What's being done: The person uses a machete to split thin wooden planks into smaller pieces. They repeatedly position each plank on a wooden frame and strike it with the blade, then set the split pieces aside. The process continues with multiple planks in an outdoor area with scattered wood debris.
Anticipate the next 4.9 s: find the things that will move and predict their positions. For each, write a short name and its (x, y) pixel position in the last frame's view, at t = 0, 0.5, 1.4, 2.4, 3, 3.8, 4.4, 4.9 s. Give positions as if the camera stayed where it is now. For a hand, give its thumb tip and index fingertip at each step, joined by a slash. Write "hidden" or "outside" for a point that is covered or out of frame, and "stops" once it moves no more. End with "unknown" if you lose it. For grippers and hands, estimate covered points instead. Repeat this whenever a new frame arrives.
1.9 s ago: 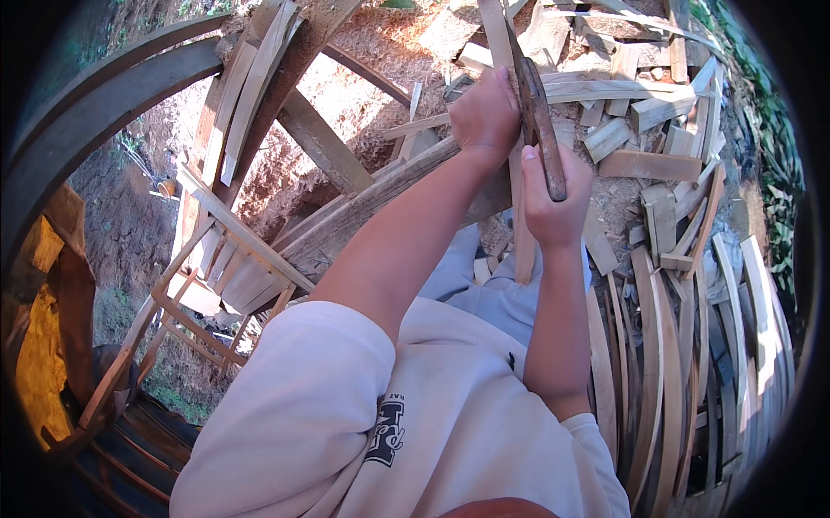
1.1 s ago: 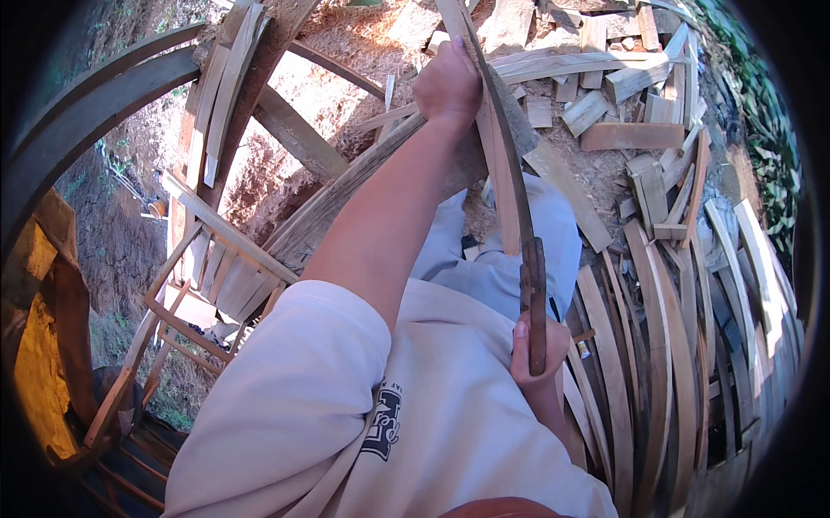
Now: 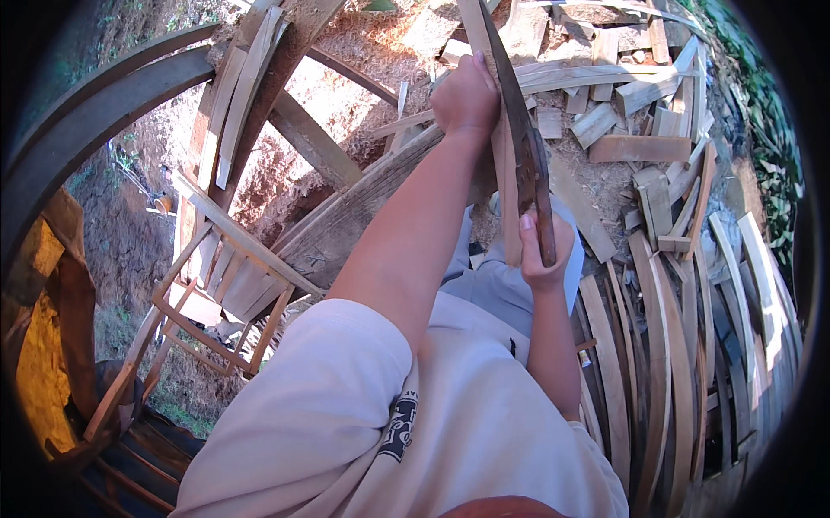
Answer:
hand saw with wooden handle: (524, 140) (537, 212) (521, 96) (509, 103) (506, 118) (535, 215) (512, 104) (533, 223)
thin straight wooden slat: (497, 110) (502, 119) (499, 116) (497, 98) (478, 90) (493, 113) (493, 88) (501, 118)
right hand: (524, 220)/(525, 232) (531, 308)/(528, 317) (514, 162)/(517, 176) (497, 164)/(505, 183) (498, 167)/(505, 185) (533, 323)/(538, 340) (506, 165)/(511, 181) (530, 323)/(533, 339)

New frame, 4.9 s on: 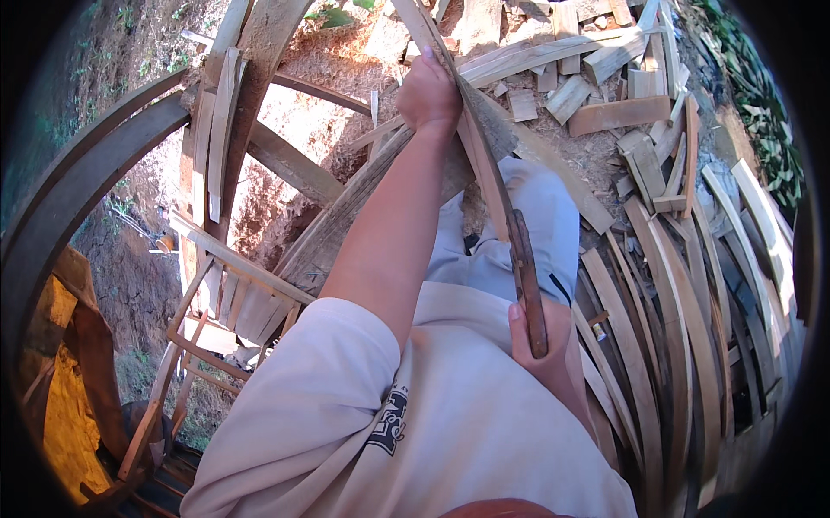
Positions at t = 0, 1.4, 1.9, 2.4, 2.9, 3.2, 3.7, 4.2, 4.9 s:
hand saw with wooden handle: (506, 207) (497, 155) (515, 188) (467, 96) (479, 89) (631, 205) (656, 506) (663, 510) (690, 435)
thin straight wooden slat: (463, 110) (465, 101) (467, 95) (454, 89) (459, 96) (510, 121) (551, 219) (476, 267) (456, 369)
left hand: (427, 49)/(436, 70) (431, 50)/(438, 70) (432, 51)/(440, 72) (430, 50)/(437, 71) (441, 55)/(444, 68) (523, 208)/(534, 220) (517, 319)/(515, 311) (482, 333)/(494, 318) (457, 398)/(479, 362)
right hand: (518, 304)/(524, 319) (508, 243)/(514, 257) (529, 281)/(535, 300) (474, 157)/(486, 173) (494, 144)/(501, 163) (598, 281)/(587, 303) (680, 452)/(661, 446) (710, 466)/(693, 461) (684, 421)/(674, 413)

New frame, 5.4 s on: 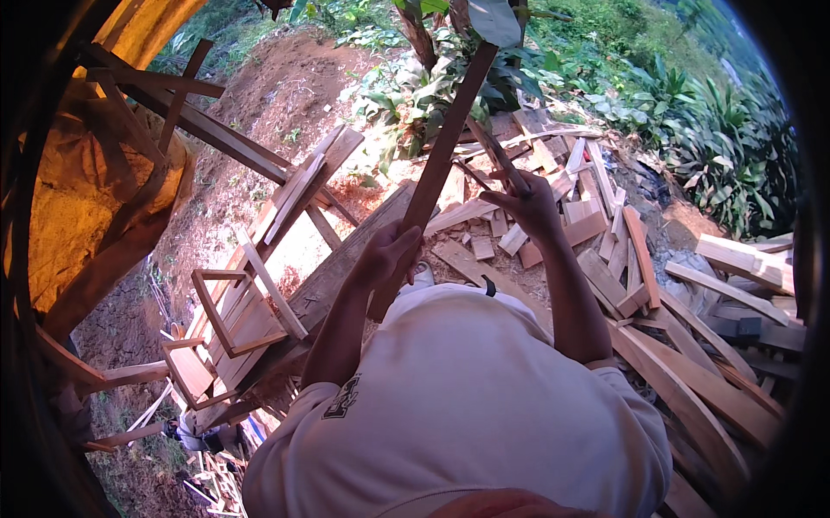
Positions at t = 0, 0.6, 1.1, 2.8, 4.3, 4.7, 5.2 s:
hand saw with wooden handle: (495, 155) (516, 189) (524, 199) (533, 267) (537, 273) (532, 269) (508, 248)
thin straight wooden slat: (432, 175) (369, 167) (379, 174) (408, 193) (398, 192) (391, 196) (387, 189)
left hand: (416, 228)/(420, 236) (371, 193)/(389, 206) (364, 188)/(399, 200) (399, 322)/(390, 316) (423, 220)/(418, 225) (420, 221)/(414, 230) (401, 209)/(387, 208)
right hand: (482, 196)/(493, 183) (518, 204)/(516, 212) (521, 220)/(522, 223) (540, 281)/(539, 285) (549, 300)/(547, 305) (542, 297)/(543, 301) (520, 285)/(526, 291)

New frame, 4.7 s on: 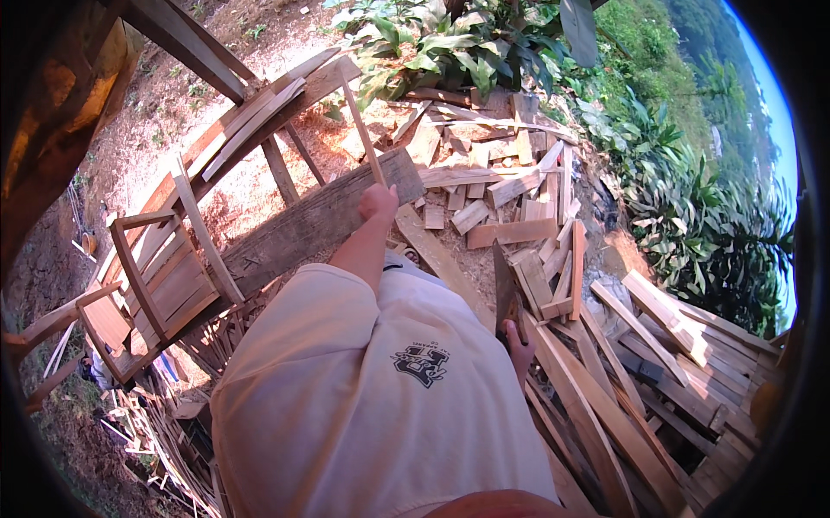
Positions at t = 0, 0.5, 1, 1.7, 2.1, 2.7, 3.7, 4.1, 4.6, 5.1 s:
hand saw with wooden handle: (506, 289) (497, 269) (450, 215) (433, 192) (417, 179) (412, 154) (402, 145) (387, 121) (386, 121) (387, 133)
thin straight wooden slat: (368, 149) (368, 141) (372, 152) (378, 161) (382, 161) (388, 161) (385, 152) stops
left hand: (394, 189)/(383, 195) (378, 170)/(361, 164) (355, 111)/(352, 121) (361, 122)/(362, 134) (357, 95)/(355, 106) (369, 93)/(368, 103) (358, 78)/(367, 88) (362, 77)/(371, 88) (359, 78)/(361, 101) (359, 83)/(361, 103)
right hand: (510, 322)/(507, 321) (500, 314)/(503, 318) (463, 274)/(467, 283) (443, 242)/(447, 250) (432, 225)/(436, 232) (431, 189)/(431, 197) (412, 170)/(416, 177) (395, 139)/(397, 150) (392, 144)/(396, 153) (394, 162)/(397, 170)

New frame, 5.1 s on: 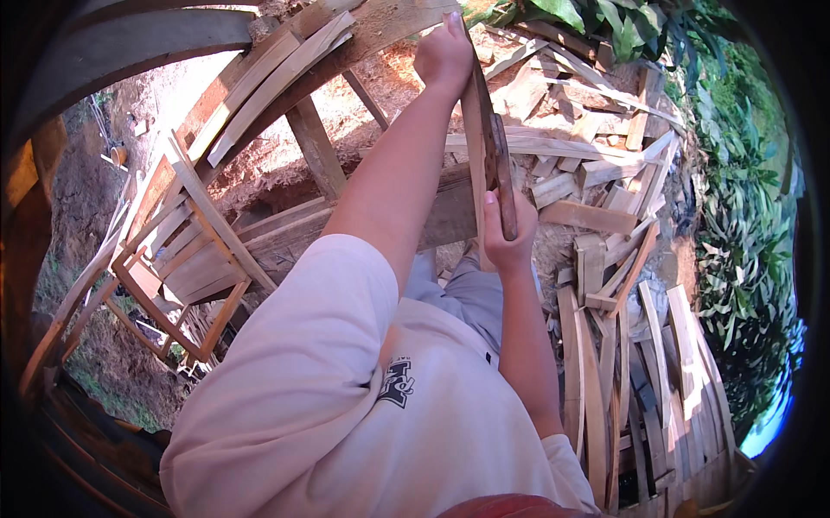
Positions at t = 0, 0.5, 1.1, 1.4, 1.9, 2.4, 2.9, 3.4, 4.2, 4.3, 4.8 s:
hand saw with wooden handle: (492, 136) (493, 160) (505, 242) (506, 241) (492, 123) (498, 211) (501, 184) (494, 129) (508, 232) (510, 224) (495, 133)
left hand: (454, 17)/(453, 44) (456, 15)/(455, 39) (459, 36)/(459, 59) (455, 47)/(455, 69) (459, 53)/(461, 76) (456, 57)/(459, 79) (460, 62)/(464, 84) (466, 77)/(469, 98) stops
right hand: (491, 194)/(492, 204) (491, 230)/(489, 242) (503, 347)/(499, 350) (507, 341)/(503, 347) (492, 174)/(491, 193) (491, 298)/(489, 306) (502, 247)/(501, 265) (489, 181)/(488, 198) (506, 318)/(505, 335) (509, 310)/(509, 331) (496, 174)/(499, 197)

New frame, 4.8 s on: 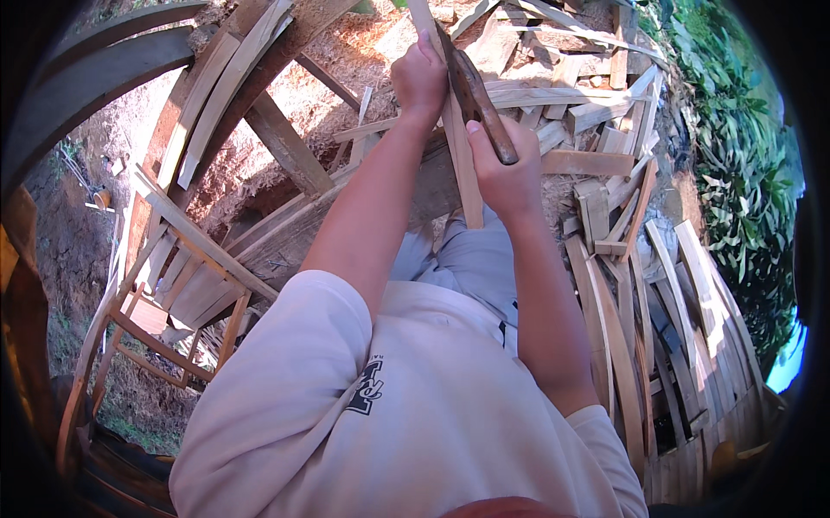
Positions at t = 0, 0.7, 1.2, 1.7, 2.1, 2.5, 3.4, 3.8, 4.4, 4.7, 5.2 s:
hand saw with wooden handle: (467, 88) (445, 101) (466, 95) (491, 168) (489, 155) (470, 74) (503, 209) (510, 195) (471, 91) (476, 96) (510, 172)
thin straight wooden slat: (449, 101) (427, 73) (445, 100) (454, 107) (453, 107) (453, 102) (455, 105) (455, 105) (457, 101) (456, 100) (463, 101)
left hand: (423, 36)/(432, 61) (412, 35)/(424, 64) (423, 37)/(430, 61) (423, 36)/(431, 63) (425, 38)/(433, 62) (429, 39)/(436, 64) (429, 36)/(436, 58) (427, 35)/(434, 56) (438, 44)/(442, 68) (437, 45)/(439, 69) (445, 40)/(447, 65)
right hand: (477, 133)/(486, 157) (444, 159)/(449, 170) (474, 150)/(476, 164) (502, 255)/(502, 265) (505, 233)/(507, 251) (482, 102)/(487, 126) (511, 317)/(514, 331) (526, 289)/(526, 305) (479, 145)/(483, 164) (479, 167)/(480, 182) (522, 258)/(527, 280)

